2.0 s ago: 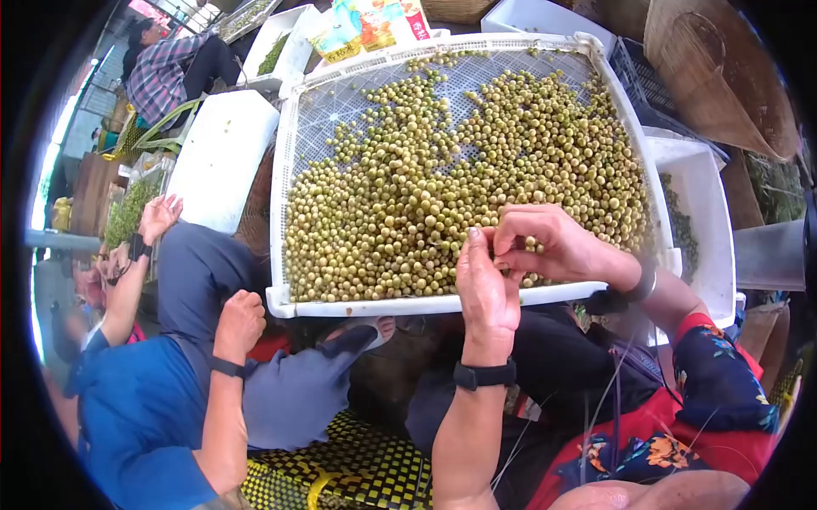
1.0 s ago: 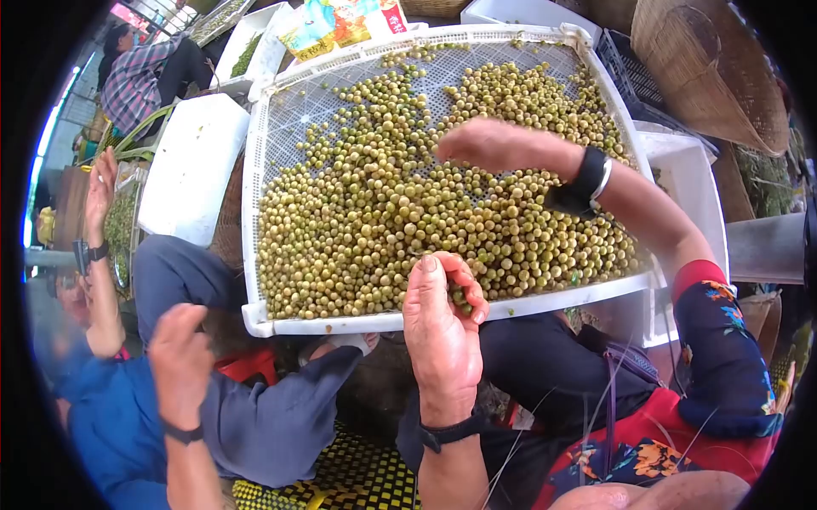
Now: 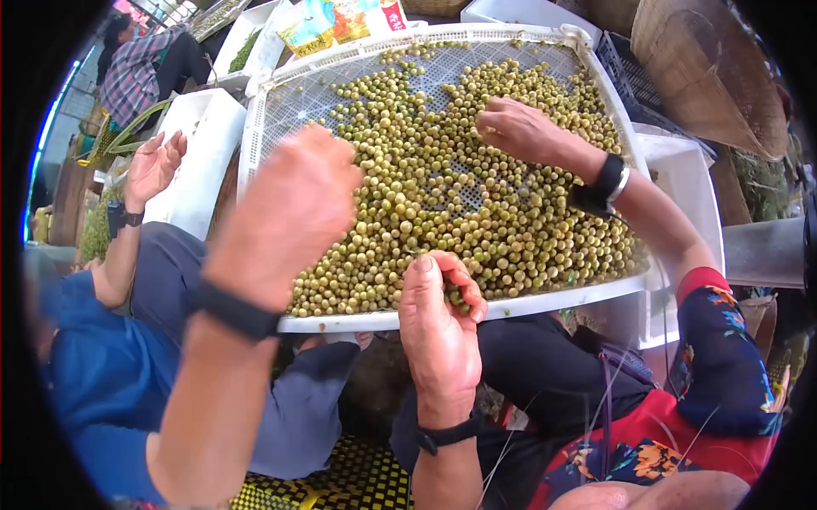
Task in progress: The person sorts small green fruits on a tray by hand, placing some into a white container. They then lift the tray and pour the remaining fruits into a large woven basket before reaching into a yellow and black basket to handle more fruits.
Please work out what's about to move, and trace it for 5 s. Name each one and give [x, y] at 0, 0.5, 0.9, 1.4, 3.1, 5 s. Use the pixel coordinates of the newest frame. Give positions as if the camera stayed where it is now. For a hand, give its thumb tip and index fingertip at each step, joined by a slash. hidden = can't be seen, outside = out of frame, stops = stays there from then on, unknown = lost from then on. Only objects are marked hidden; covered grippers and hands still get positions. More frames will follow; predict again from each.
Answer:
handful of small green fruits: [457, 298] [449, 301] [472, 296] [478, 300] [498, 294] hidden
left hand: [419, 258]/[449, 263] [414, 264]/[440, 269] [442, 256]/[462, 264] [450, 259]/[471, 271] [483, 249]/[503, 258] unknown
right hand: [484, 136]/[491, 134] [507, 245]/[505, 237] [506, 415]/[496, 407] [537, 139]/[529, 140] [533, 128]/[534, 124] [519, 200]/[526, 195]

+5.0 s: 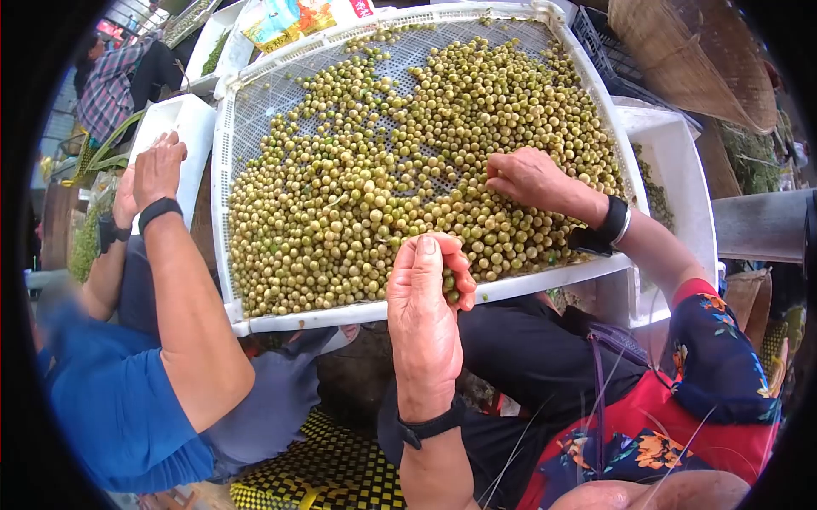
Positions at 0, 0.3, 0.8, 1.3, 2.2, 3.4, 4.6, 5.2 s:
handful of small green fruits: hidden [450, 285] [452, 282] [439, 323] hidden [451, 241] hidden hidden
right hand: [491, 179]/[499, 174] [497, 175]/[499, 171] [506, 148]/[519, 162] [389, 71]/[375, 70] [362, 66]/[365, 69] [478, 217]/[474, 212] [552, 372]/[542, 373] [552, 394]/[546, 394]

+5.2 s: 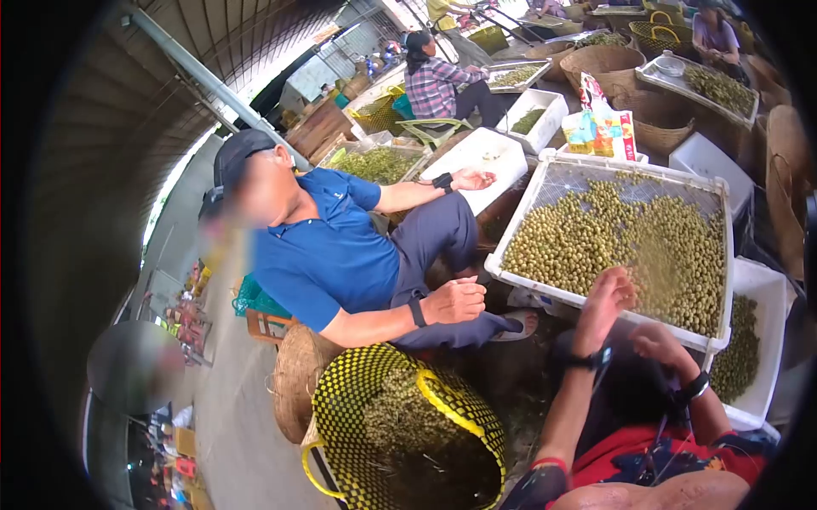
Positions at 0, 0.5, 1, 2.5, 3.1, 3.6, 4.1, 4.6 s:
left hand: [609, 279]/[617, 271] [463, 256]/[473, 250] [512, 233]/[515, 226] [532, 239]/[527, 225] [588, 237]/[594, 235] [593, 235]/[598, 234] [601, 234]/[608, 236] [598, 232]/[606, 235]
right hand: [636, 338]/[633, 341] [661, 345]/[657, 349] [680, 234]/[682, 239] [640, 286]/[638, 279] [630, 242]/[628, 241] [623, 238]/[623, 237] [625, 250]/[624, 247] [644, 254]/[643, 253]

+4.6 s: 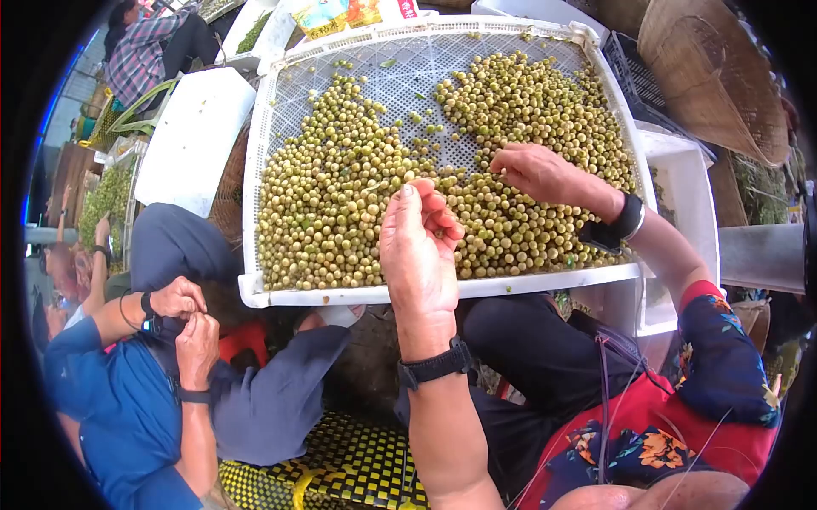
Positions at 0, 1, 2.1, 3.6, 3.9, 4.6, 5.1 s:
few small green fruits: hidden hidden [448, 233] [422, 234] [425, 235] hidden hidden
left hand: [403, 187]/[425, 186] [517, 199]/[516, 200] [408, 198]/[445, 186] [403, 198]/[419, 187] [401, 200]/[416, 190] [448, 218]/[464, 211] [468, 226]/[486, 223]
right hand: [504, 173]/[501, 170] [529, 179]/[521, 183] [522, 201]/[521, 197] [513, 207]/[515, 202] [513, 200]/[516, 198] [458, 134]/[458, 118] [418, 86]/[420, 83]

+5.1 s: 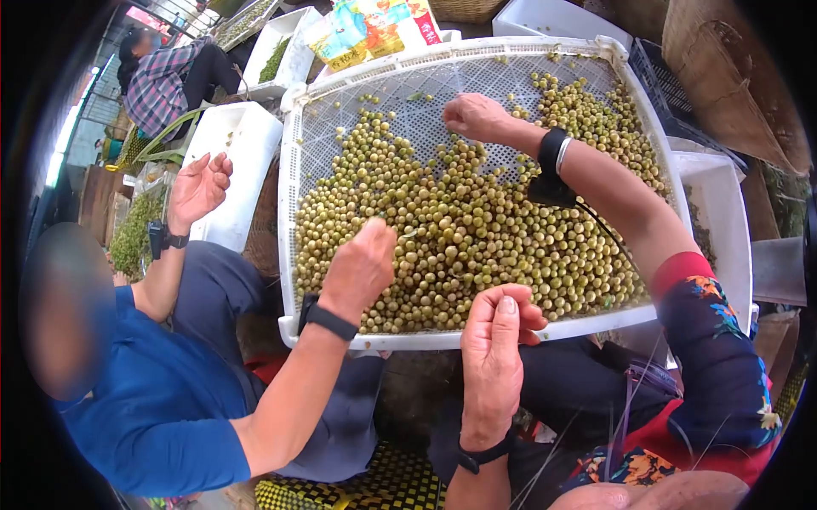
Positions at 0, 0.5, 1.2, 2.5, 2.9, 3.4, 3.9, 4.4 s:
left hand: [508, 299]/[525, 293] [473, 325]/[494, 316] [496, 330]/[517, 331] [555, 283]/[566, 285] [561, 280]/[572, 283] [574, 276]/[581, 279] stops
right hand: [449, 124]/[450, 120] [450, 131]/[447, 130] [414, 110]/[399, 92] [572, 92]/[574, 89] [649, 78]/[651, 76] [588, 133]/[588, 132] [579, 137]/[585, 137] [596, 155]/[602, 159]

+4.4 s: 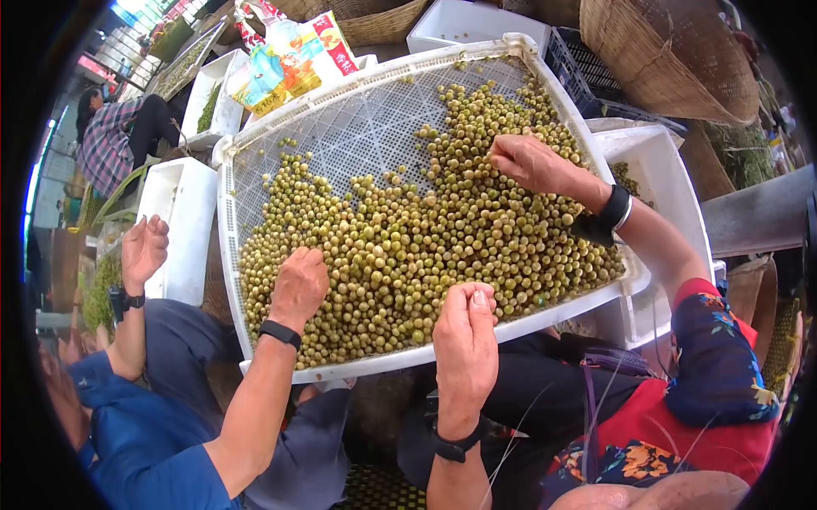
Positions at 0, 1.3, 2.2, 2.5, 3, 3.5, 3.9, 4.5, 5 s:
few small green fruits: hidden hidden [498, 290] [497, 287] [489, 284] [485, 294] [481, 303] [474, 320] [493, 315]
left hand: [479, 291]/[489, 293] [413, 295]/[432, 284] [478, 253]/[497, 252] [466, 256]/[495, 255] [458, 256]/[491, 252] [496, 259]/[497, 249] [505, 281]/[504, 272] [453, 297]/[464, 285] [475, 294]/[488, 288]
right hand: [498, 158]/[507, 161] [568, 309]/[563, 306] [518, 285]/[509, 275] [548, 308]/[543, 304] [536, 293]/[535, 289] [513, 264]/[513, 263] [526, 266]/[523, 272] [534, 175]/[533, 156] [476, 147]/[470, 148]

